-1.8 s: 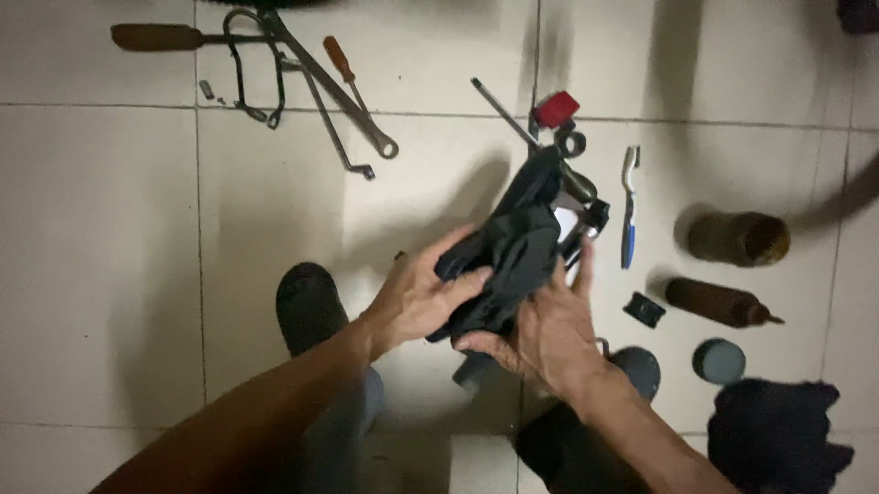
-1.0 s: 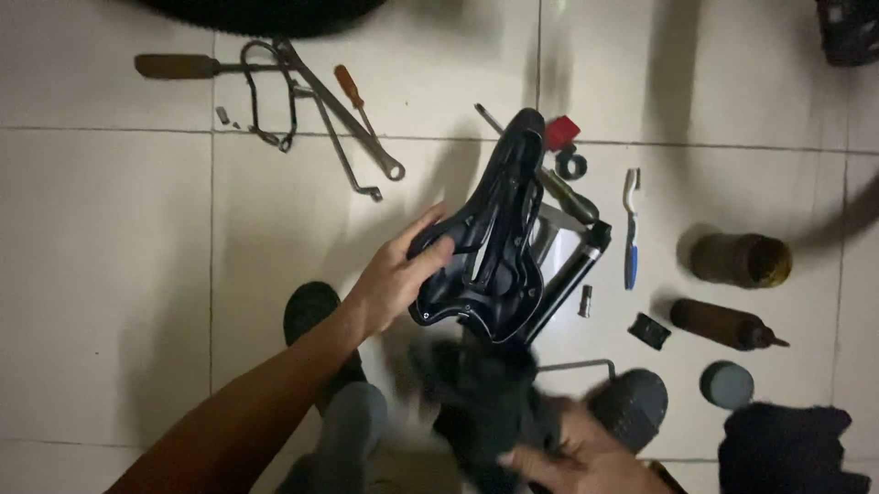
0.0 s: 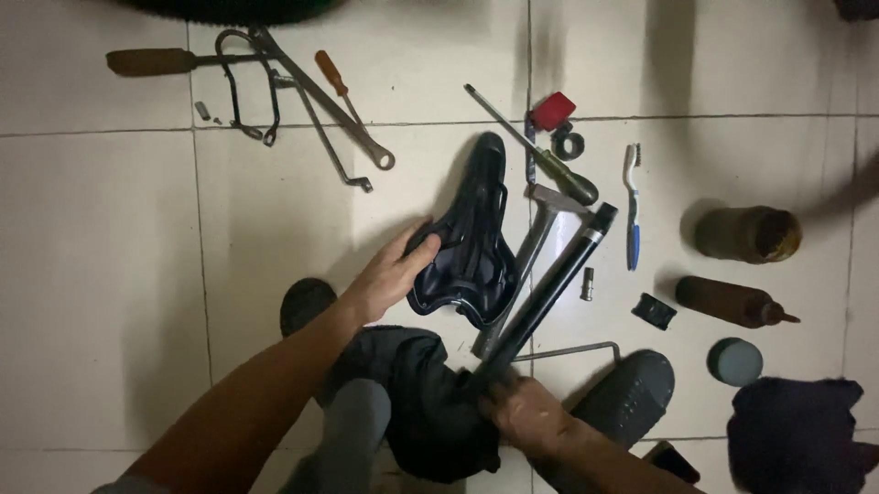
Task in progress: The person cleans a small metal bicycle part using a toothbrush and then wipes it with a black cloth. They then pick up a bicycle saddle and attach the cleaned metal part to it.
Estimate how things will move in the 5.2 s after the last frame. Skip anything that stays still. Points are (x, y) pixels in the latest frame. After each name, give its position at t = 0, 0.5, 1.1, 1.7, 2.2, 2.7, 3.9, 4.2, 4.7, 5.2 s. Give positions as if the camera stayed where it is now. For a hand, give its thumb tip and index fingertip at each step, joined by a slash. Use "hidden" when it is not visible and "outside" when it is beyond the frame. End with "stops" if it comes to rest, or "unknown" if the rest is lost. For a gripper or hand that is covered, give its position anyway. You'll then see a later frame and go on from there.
black bicycle saddle: (470, 240) (453, 234) (453, 234) (470, 242) (435, 239) (428, 237) (473, 252) (478, 235) stops
black cloth: (419, 398) (444, 395) (448, 399) (456, 379) stops
black saddle clamp plate: (485, 311) (485, 311) (485, 311) (485, 311) (485, 311) hidden (550, 272) (541, 270) (530, 269) (524, 279)
left hand: (433, 241)/(440, 225) (464, 354)/(481, 321) (452, 366)/(462, 365) (466, 243)/(445, 226) (414, 229)/(409, 224) (413, 223)/(405, 217) (452, 241)/(450, 235) (485, 248)/(484, 237) (509, 273)/(510, 251) (501, 277)/(509, 256)
right hand: (493, 412)/(478, 397) (513, 373)/(512, 376) (497, 394)/(496, 403) (592, 316)/(597, 315) (601, 308)/(607, 308) (489, 319)/(485, 297) (581, 281)/(556, 245) (567, 281)/(552, 243) (555, 273)/(546, 250) (544, 303)/(553, 249)

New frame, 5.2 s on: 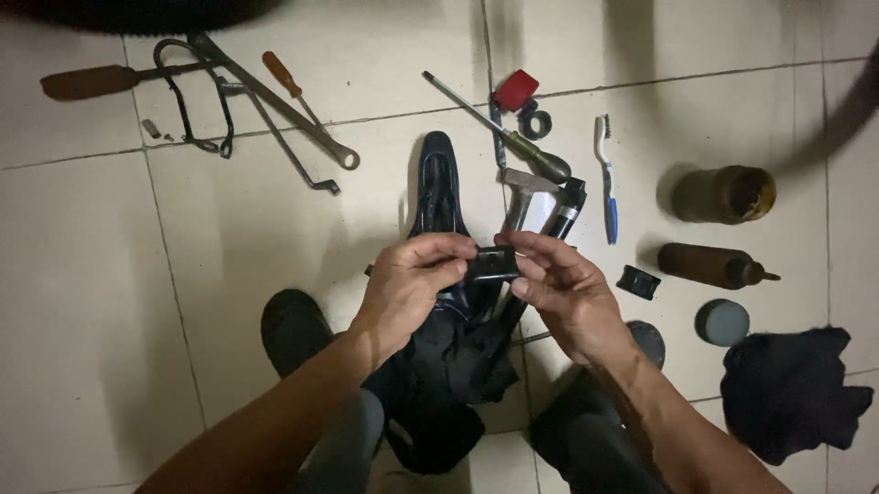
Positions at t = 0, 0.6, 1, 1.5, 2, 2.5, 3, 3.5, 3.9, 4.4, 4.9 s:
black saddle clamp plate: (493, 265) (492, 234) (465, 236) (443, 226) (442, 232) (439, 229) (445, 233) (445, 234) hidden hidden hidden
black saddle clamp plate: (637, 283) (637, 283) (637, 283) (637, 283) (637, 283) (637, 283) (633, 279) (540, 254) (437, 232) (443, 235) (446, 241)
left hand: (466, 267)/(472, 244) (437, 265)/(419, 241) (415, 227)/(415, 220) (420, 234)/(418, 213) (425, 233)/(418, 220) (421, 234)/(428, 218) (430, 240)/(434, 222) (429, 233)/(430, 219) (419, 218)/(426, 217) (442, 237)/(437, 225) (448, 242)/(441, 229)
right hand: (512, 288)/(515, 232) (509, 221)/(505, 225) (471, 213)/(465, 220) (467, 228)/(465, 220) (456, 245)/(452, 226) (493, 257)/(493, 233) (632, 297)/(643, 271) (525, 278)/(543, 242) (444, 250)/(442, 205) (456, 254)/(454, 218) (442, 246)/(453, 235)

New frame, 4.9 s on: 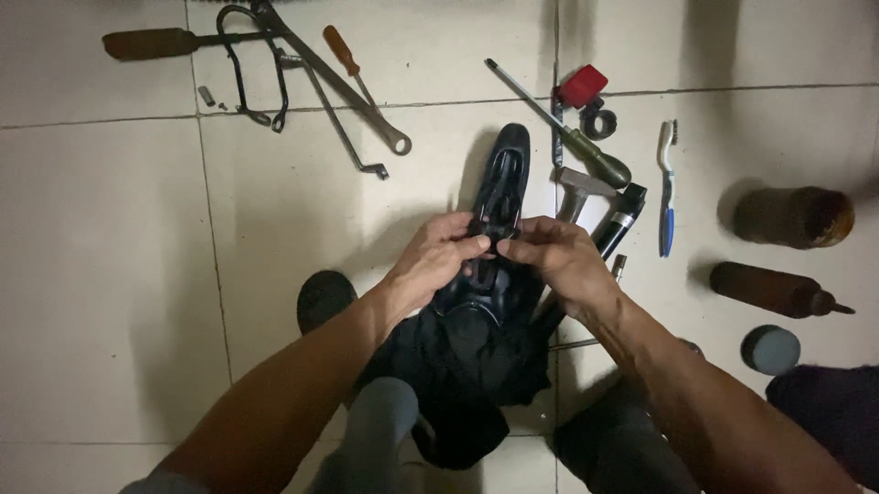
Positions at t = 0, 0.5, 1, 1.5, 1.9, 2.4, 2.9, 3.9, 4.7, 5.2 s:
black bicycle saddle: (493, 231) (519, 218) (404, 207) (258, 163) (298, 181) (402, 202) (463, 200) (454, 197) stops
black cloth: (470, 370) (470, 370) (470, 370) (438, 354) (460, 362) (460, 362) (460, 362) (460, 362) (460, 362) (467, 373)
black saddle clamp plate: (493, 239) (504, 240) (388, 203) (233, 174) (285, 189) (393, 202) (465, 186) hidden (470, 185) (470, 185)
small metal clamp nut: hidden hidden hidden (406, 249) (414, 248) (521, 246) (609, 257) (582, 260) (554, 260) (542, 256)
left hand: (495, 240)/(486, 226) (493, 241)/(488, 213) (378, 211)/(377, 186) (218, 182)/(229, 148) (274, 189)/(274, 169) (398, 199)/(390, 178) (457, 181)/(455, 162) (440, 177)/(438, 163) (551, 272)/(566, 235) (521, 258)/(550, 234)
right hand: (492, 244)/(501, 233) (497, 251)/(516, 239) (518, 295)/(525, 270) (468, 365)/(469, 343) (415, 264)/(413, 241) (536, 253)/(513, 247) (628, 268)/(592, 256) (599, 265)/(578, 269) (574, 267)/(550, 282) (522, 349)/(509, 336)

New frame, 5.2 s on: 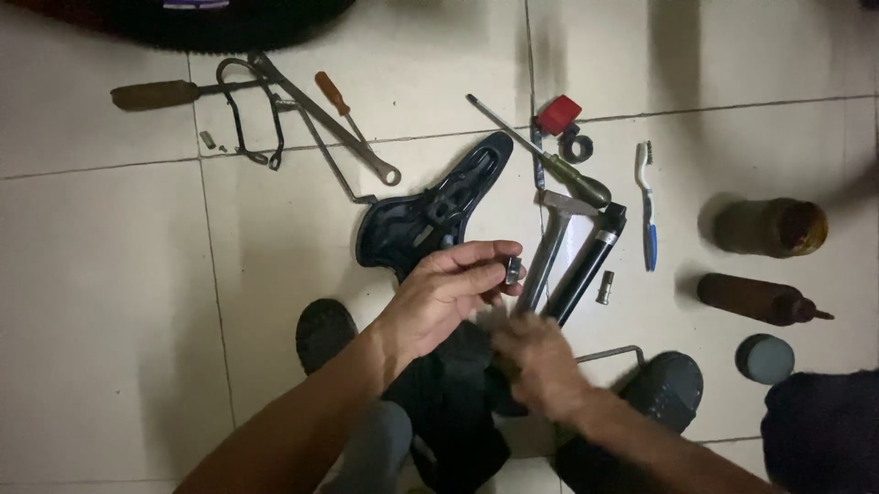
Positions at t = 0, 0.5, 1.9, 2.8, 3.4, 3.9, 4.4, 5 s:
black cloth: (456, 391) (505, 310) (536, 321) (525, 323) (524, 312) (517, 323) (523, 315) (541, 329)
small metal clamp nut: (512, 270) hidden hidden hidden hidden hidden (545, 283) (561, 286)
left hand: (492, 273)/(518, 250) (503, 278)/(511, 262) (489, 254)/(528, 273) (518, 277)/(514, 296) (516, 278)/(519, 294) (502, 271)/(521, 293) (514, 290)/(536, 262) (530, 311)/(544, 312)
right hand: (507, 363)/(494, 351) (528, 291)/(522, 269) (566, 287)/(556, 257) (560, 298)/(552, 275) (555, 315)/(558, 261) (537, 331)/(544, 278) (550, 316)/(547, 267) (575, 306)/(561, 279)

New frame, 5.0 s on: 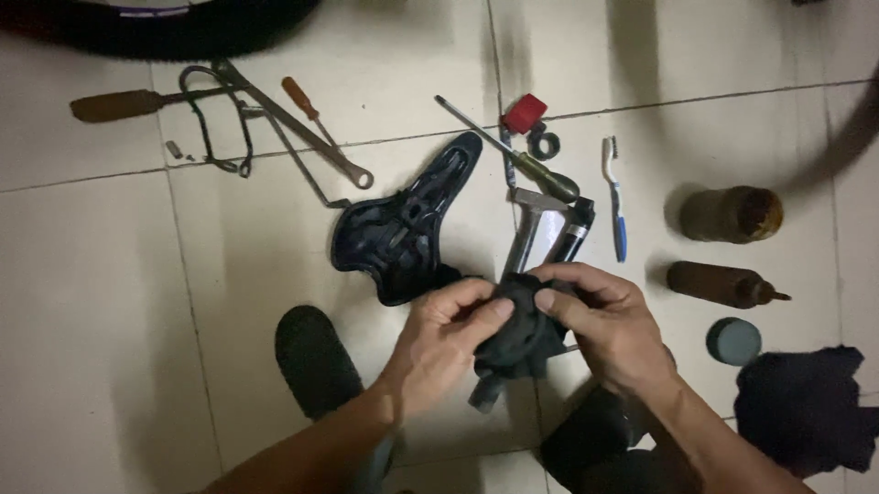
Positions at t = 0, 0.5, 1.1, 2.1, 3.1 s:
black cloth: (516, 327) (511, 333) (508, 328) (516, 341) (501, 317)
left hand: (503, 311)/(516, 311) (492, 305)/(502, 300) (480, 293)/(488, 286) (504, 291)/(506, 289) (489, 291)/(496, 270)
right hand: (548, 303)/(533, 277) (563, 294)/(558, 294) (568, 280)/(538, 259) (531, 301)/(519, 282) (526, 343)/(523, 344)

